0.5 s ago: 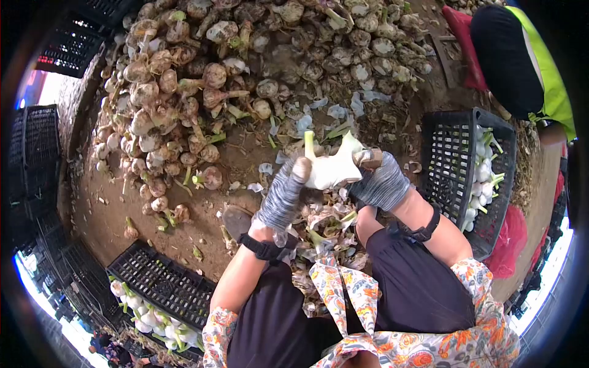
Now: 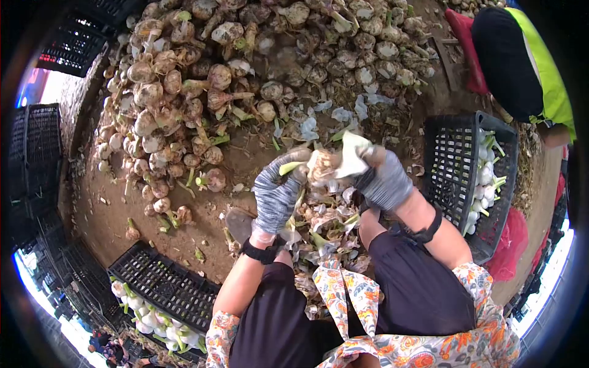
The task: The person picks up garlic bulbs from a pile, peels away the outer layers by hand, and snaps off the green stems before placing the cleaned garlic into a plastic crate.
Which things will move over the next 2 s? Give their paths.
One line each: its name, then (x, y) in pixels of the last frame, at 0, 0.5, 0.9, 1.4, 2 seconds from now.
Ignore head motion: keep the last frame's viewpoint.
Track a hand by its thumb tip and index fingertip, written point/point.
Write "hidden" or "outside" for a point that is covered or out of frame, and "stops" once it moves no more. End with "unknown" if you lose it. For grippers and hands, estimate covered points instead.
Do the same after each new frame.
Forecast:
white garlic bulb with green stem: (319, 167) (319, 167) (322, 174) (321, 178) (315, 170)
left hand: (306, 168)/(304, 156) (306, 167)/(305, 155) (314, 174)/(308, 161) (305, 174)/(312, 166) (304, 179)/(311, 174)
right hand: (360, 147)/(338, 146) (334, 171)/(339, 162) (339, 172)/(342, 153) (362, 208)/(347, 190) (331, 186)/(325, 165)

